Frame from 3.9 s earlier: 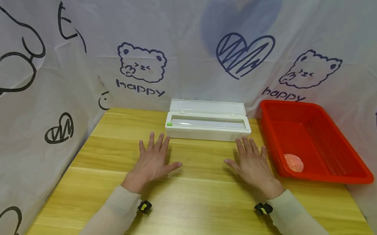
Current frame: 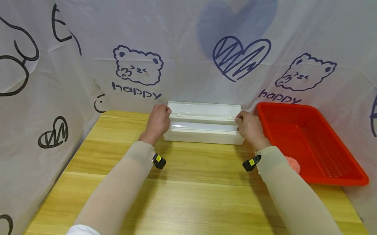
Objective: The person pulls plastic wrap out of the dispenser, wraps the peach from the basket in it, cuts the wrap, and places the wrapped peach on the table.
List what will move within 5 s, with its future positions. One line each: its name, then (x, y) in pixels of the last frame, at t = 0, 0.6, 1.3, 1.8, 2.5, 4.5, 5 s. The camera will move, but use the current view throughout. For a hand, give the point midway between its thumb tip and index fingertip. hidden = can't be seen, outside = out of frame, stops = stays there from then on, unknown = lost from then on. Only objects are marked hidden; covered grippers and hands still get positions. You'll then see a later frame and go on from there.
clear plastic wrap: (204, 121) (204, 121) (205, 116) (207, 115) (210, 119) (221, 176) (211, 189)
left hand: (169, 112) (169, 110) (167, 105) (165, 104) (163, 112) (154, 216) outside
right hand: (233, 119) (233, 120) (243, 107) (251, 103) (264, 105) unknown

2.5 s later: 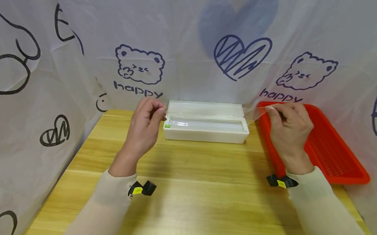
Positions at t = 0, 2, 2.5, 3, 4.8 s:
clear plastic wrap: (211, 117) (222, 173) (213, 187) (209, 185) (203, 184)
left hand: (165, 110) (157, 213) (157, 234) (154, 234) unknown

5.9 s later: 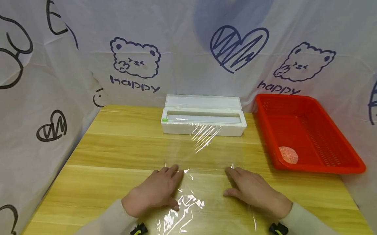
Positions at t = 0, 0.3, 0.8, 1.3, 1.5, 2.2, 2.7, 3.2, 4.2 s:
left hand: (181, 186) (181, 179) (179, 176) (178, 179) (176, 184) (175, 186) (179, 179) (181, 182) unknown
right hand: (222, 178) (224, 172) (225, 172) (226, 174) (228, 180) (231, 183) (247, 156) (272, 138) (279, 150)

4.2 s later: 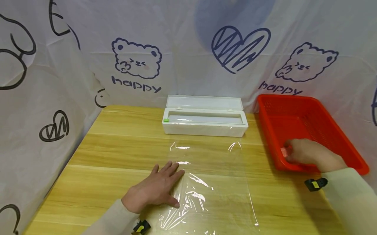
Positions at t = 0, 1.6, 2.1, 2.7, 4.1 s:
pink and cream peach: (286, 153) (289, 144) (265, 134) (209, 199) (204, 205)
right hand: (281, 151) (287, 142) (259, 135) (205, 195) (215, 213)

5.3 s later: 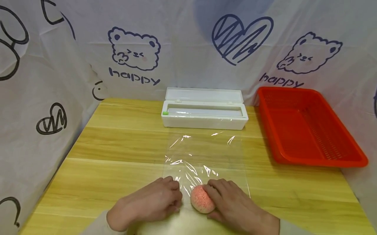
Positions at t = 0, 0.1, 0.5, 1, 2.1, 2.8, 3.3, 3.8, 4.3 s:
clear plastic wrap: (206, 165) (205, 165) (205, 163) (205, 159) (205, 153) (205, 151) (205, 149) (205, 147) (205, 146)
pink and cream peach: (203, 199) (203, 197) (204, 195) (206, 193) (204, 183) (205, 181) (206, 178) (207, 178) (207, 173)
left hand: (177, 203) (177, 202) (184, 198) (204, 190) (204, 176) (203, 170) (199, 166) (206, 180) (205, 169)
right hand: (203, 197) (202, 196) (203, 192) (204, 189) (207, 180) (205, 178) (204, 172) (204, 170) (210, 158)

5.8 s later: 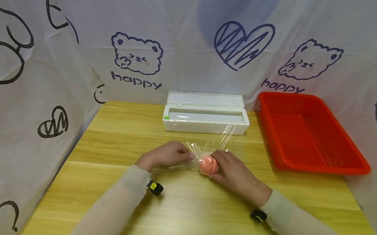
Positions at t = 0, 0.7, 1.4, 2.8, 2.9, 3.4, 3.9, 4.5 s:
clear plastic wrap: (207, 145) (206, 142) (207, 138) (206, 134) (207, 132) (206, 131) (206, 129) (206, 127)
pink and cream peach: (209, 165) (207, 160) (210, 158) (206, 147) (205, 146) (206, 142) (207, 140) (206, 138)
left hand: (189, 158) (190, 147) (205, 158) (203, 143) (203, 142) (201, 133) (204, 139) (203, 135)
right hand: (208, 163) (206, 158) (206, 155) (206, 148) (206, 146) (208, 141) (206, 137) (204, 134)

